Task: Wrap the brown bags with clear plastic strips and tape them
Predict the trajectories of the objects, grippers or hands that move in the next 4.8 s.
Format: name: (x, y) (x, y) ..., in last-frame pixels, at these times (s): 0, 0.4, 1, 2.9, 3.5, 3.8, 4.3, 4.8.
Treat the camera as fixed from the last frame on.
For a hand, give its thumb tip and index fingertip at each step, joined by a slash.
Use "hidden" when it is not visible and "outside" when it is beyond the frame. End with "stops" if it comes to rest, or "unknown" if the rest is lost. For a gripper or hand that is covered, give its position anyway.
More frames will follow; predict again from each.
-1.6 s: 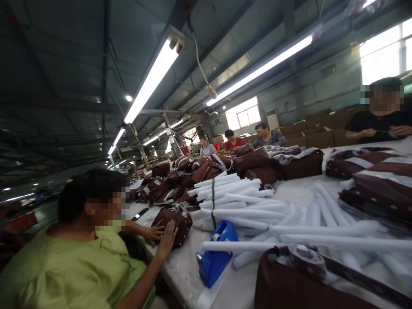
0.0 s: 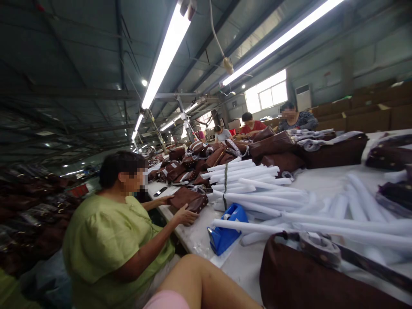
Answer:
brown leather handbag: (315, 279) (315, 279) (315, 279) (315, 279) (315, 279) (315, 279) (345, 298) (355, 304)

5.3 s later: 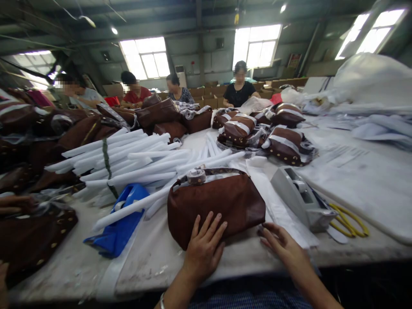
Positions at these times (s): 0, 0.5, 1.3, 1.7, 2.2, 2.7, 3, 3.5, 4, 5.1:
brown leather handbag: (216, 204) (210, 204) (206, 192) (190, 176) (194, 175) (198, 176) (199, 179) (215, 206) (225, 230) (220, 222)
clear plastic strip: hidden hidden hidden (260, 207) (259, 206) (242, 228) (237, 247) (237, 270) (224, 181) (231, 182)
left hand: (220, 240)/(227, 224) (221, 242)/(226, 223) (196, 225)/(193, 211) (182, 211)/(166, 197) (184, 209)/(170, 195) (185, 210)/(173, 195) (184, 213)/(174, 199) (204, 236)/(217, 226) (210, 268)/(224, 256) (213, 258)/(221, 239)
right hand: (264, 230)/(262, 223) (253, 215)/(249, 213) (255, 221)/(247, 208) (266, 220)/(264, 206) (261, 209)/(256, 210) (236, 225)/(235, 210) (223, 257)/(219, 224) (234, 263)/(224, 245) (242, 190)/(233, 194) (235, 175)/(232, 174)

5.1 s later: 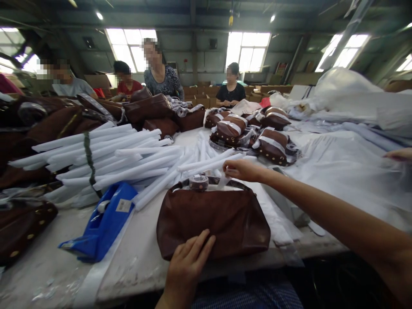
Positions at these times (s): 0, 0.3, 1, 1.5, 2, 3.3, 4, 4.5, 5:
brown leather handbag: (212, 220) (208, 214) (208, 214) (210, 214) (209, 216) (202, 207) stops
clear plastic strip: (223, 180) (227, 174) (219, 173) (222, 172) (220, 168) (238, 287) (211, 169) (225, 172) (229, 201)
white foam tube: hidden hidden hidden hidden hidden hidden (203, 161) (203, 161) (192, 163)
left hand: (205, 255)/(213, 236) (199, 244)/(208, 229) (199, 239)/(209, 228) (212, 243)/(220, 228) (227, 250)/(238, 239) (215, 238)/(230, 228) (220, 239)/(229, 228) stops
right hand: (227, 173)/(224, 172) (231, 164)/(229, 158) (220, 178)/(220, 161) (228, 253)/(222, 223) (225, 176)/(226, 170) outside/(243, 306) (211, 168)/(215, 171) (228, 183)/(228, 182) (219, 164)/(215, 156)

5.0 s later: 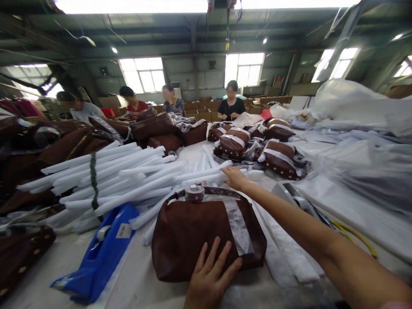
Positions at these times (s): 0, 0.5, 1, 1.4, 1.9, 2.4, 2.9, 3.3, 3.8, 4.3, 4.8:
clear plastic strip: (238, 227) (238, 227) (238, 227) (238, 227) (238, 227) (238, 227) (238, 223) (236, 208) (232, 205) (244, 222) (241, 232)
white foam tube: (196, 180) (246, 174) outside hidden hidden hidden hidden hidden hidden hidden hidden
left hand: (232, 272)/(241, 259) (227, 271)/(240, 257) (214, 261)/(242, 253) (219, 282)/(240, 253) (214, 272)/(239, 258) (224, 274)/(239, 259) (221, 272)/(238, 258) (217, 270)/(234, 257) stops
right hand: (225, 181)/(220, 172) (272, 182)/(268, 173) outside/(259, 297) (237, 285)/(224, 270) (273, 282)/(261, 267) outside/(242, 300) outside outside (244, 210)/(232, 203) (261, 237)/(246, 234) (255, 271)/(244, 267)

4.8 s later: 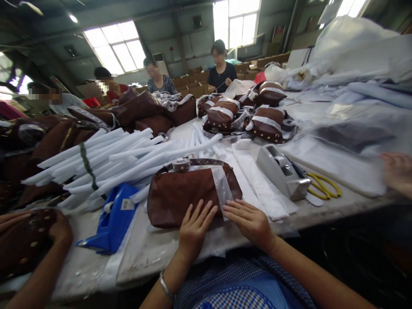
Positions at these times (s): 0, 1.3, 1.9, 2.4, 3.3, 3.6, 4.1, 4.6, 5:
left hand: (206, 219)/(216, 209) (208, 218)/(220, 207) (211, 220)/(224, 209) (213, 220)/(224, 209) (212, 222)/(224, 211) (211, 221)/(224, 212) (213, 224)/(219, 220) (214, 224)/(218, 220) (211, 222)/(224, 213)
right hand: (234, 217)/(224, 215) (236, 213)/(225, 210) (232, 221)/(224, 220) (229, 208)/(227, 190) (225, 241)/(216, 238) (232, 240)/(224, 240) (239, 242)/(231, 244) (235, 217)/(224, 213) (234, 216)/(224, 214)

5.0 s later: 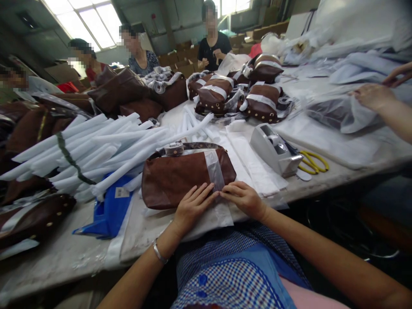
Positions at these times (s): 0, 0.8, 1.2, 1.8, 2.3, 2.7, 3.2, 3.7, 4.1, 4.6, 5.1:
clear plastic strip: (214, 171) (215, 174) (215, 173) (216, 180) (216, 178) (215, 178) (213, 171) stops
right hand: (228, 195)/(218, 193) (231, 220)/(221, 215) (228, 217)/(221, 215) (233, 222)/(225, 220) (233, 226)/(226, 224) (233, 220)/(224, 219) (230, 196)/(221, 194) (222, 183)/(219, 181) (218, 178)/(218, 179) (216, 172)/(222, 170) (283, 149)/(283, 142)

